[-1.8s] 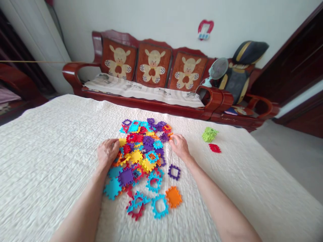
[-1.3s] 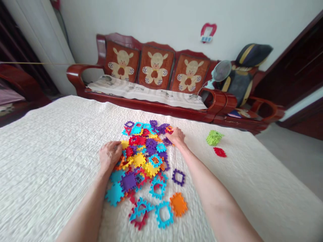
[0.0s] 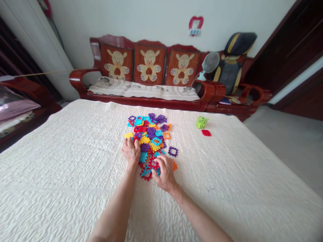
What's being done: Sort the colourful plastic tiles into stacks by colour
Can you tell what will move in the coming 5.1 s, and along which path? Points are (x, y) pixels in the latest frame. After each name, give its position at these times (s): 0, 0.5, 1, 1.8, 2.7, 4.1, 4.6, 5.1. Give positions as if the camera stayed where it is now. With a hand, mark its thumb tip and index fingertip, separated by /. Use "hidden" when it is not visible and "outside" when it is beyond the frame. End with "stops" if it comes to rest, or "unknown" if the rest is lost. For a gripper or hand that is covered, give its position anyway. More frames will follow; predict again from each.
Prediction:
purple square frame tile: (173, 151) (173, 151) (173, 151) (179, 137) (173, 135) hidden hidden hidden
red window-pattern square tile: hidden hidden hidden (177, 132) (179, 133) (186, 132) (207, 132) (206, 132)
left hand: (136, 141)/(131, 137) (136, 130)/(134, 128) (132, 132)/(135, 132) (170, 154)/(171, 144) (170, 137)/(171, 130) (162, 131)/(159, 129) stops
right hand: (154, 169)/(155, 161) (154, 147)/(154, 140) (150, 157)/(146, 153) (175, 134)/(178, 131) (182, 133)/(179, 133) (186, 135)/(189, 130) (207, 135)/(209, 130) (180, 133)/(180, 129)

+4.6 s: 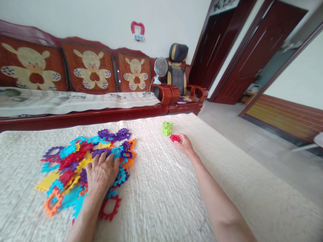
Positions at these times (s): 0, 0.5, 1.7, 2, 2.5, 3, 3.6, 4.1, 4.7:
red square frame tile: (110, 207) (110, 207) (110, 207) (110, 207) (110, 207) (110, 207) (110, 207) (110, 207) (106, 219)
left hand: (118, 159)/(114, 155) (117, 158)/(116, 157) (78, 152)/(82, 156) (106, 148)/(110, 150) (54, 162)/(58, 157) (66, 158)/(54, 153) (97, 150)/(94, 145) (100, 164)/(101, 161) (100, 161)/(102, 157)
right hand: (176, 141)/(176, 135) (145, 151)/(144, 144) (141, 155)/(138, 151) (142, 153)/(139, 149) (140, 154)/(137, 152) (139, 155)/(136, 153) (133, 158)/(128, 153) (130, 162)/(125, 159) outside

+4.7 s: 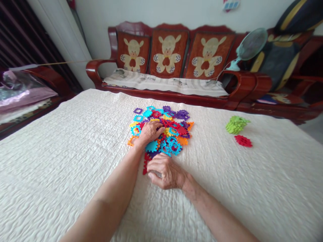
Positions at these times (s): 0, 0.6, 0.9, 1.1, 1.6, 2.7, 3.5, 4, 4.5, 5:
red square frame tile: (161, 167) (157, 173) (164, 165) (167, 160) hidden (182, 148) (196, 150) (245, 142) (245, 140) (242, 140)
red triangle tile: (146, 163) (153, 167) (159, 164) (164, 161) (166, 165) stops
left hand: (164, 128)/(164, 126) (164, 127)/(164, 127) (164, 128)/(164, 127) (164, 127)/(164, 127) (172, 151)/(171, 136) (163, 138)/(165, 135) (164, 138)/(164, 135) stops
right hand: (149, 174)/(149, 176) (153, 176)/(157, 176) (165, 168)/(162, 168) (169, 162)/(165, 162) (185, 151)/(180, 147) (190, 145)/(184, 143) (192, 156)/(192, 147) (241, 147)/(245, 137) (243, 144)/(248, 134) (235, 140)/(250, 134)

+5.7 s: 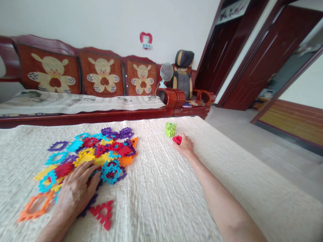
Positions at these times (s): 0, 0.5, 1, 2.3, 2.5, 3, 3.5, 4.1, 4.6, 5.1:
red triangle tile: (103, 214) (103, 214) (103, 214) (103, 214) (103, 211) (132, 177) (157, 162) (139, 172) stops
red solid square tile: hidden hidden (127, 150) (127, 150) (127, 150) (127, 150) (127, 150) (127, 150) (125, 149) (136, 149)
left hand: (99, 174)/(100, 166) (99, 174)/(100, 166) (99, 171)/(102, 166) (96, 188)/(102, 175) (96, 187)/(102, 174) (96, 186)/(103, 174) (97, 186)/(102, 174) (93, 184)/(95, 182) stops
right hand: (174, 142)/(181, 134) (175, 142)/(180, 137) (173, 139)/(177, 129) (148, 162)/(144, 159) (101, 219)/(110, 196) (134, 183)/(133, 172) (158, 166)/(156, 157) (138, 172)/(136, 170) (125, 152)/(129, 150) (134, 154)/(137, 148)

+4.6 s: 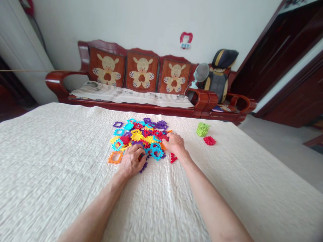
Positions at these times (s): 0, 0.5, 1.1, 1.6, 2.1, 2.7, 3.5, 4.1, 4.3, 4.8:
red solid square tile: (163, 137) (171, 139) (209, 138) stops
left hand: (145, 155)/(145, 155) (146, 155)/(145, 154) (145, 157)/(144, 155) (145, 157)/(144, 154) (144, 157)/(144, 154) (157, 160)/(160, 158) (168, 159)/(169, 162) (169, 155)/(170, 159) (169, 152)/(170, 155) (169, 152)/(171, 154)
right hand: (164, 139)/(166, 139) (171, 143)/(173, 139) (210, 141)/(212, 140) (211, 140)/(211, 139) (191, 147)/(190, 150) (191, 146)/(189, 149) (191, 147)/(189, 149) (192, 146)/(190, 149) (192, 146)/(191, 149) (150, 131)/(149, 131)

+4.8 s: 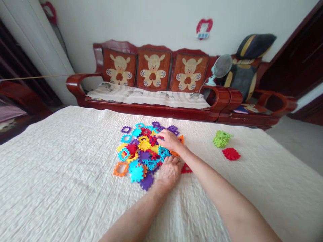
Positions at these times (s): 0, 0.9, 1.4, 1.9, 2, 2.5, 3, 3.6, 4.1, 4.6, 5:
red triangle tile: (186, 169) (186, 169) (186, 169) (186, 169) (186, 169) (186, 169) (186, 169) (187, 169) (204, 168) (205, 168) (241, 170)
red triangle tile: (158, 138) (199, 160) (201, 160) (201, 159) (204, 156) (231, 149) (193, 165) (190, 168) (206, 166) (206, 166) (242, 168)
left hand: (180, 165)/(182, 167) (178, 166)/(182, 166) (176, 163)/(181, 161) stops
right hand: (159, 139)/(157, 139) (202, 159)/(199, 153) (205, 165)/(199, 154) (195, 163)/(199, 155) (199, 160)/(203, 151) (224, 153)/(231, 145) (186, 172)/(188, 163) (188, 173)/(183, 163) (208, 172)/(201, 160) (209, 171)/(203, 163) (244, 174)/(238, 164)

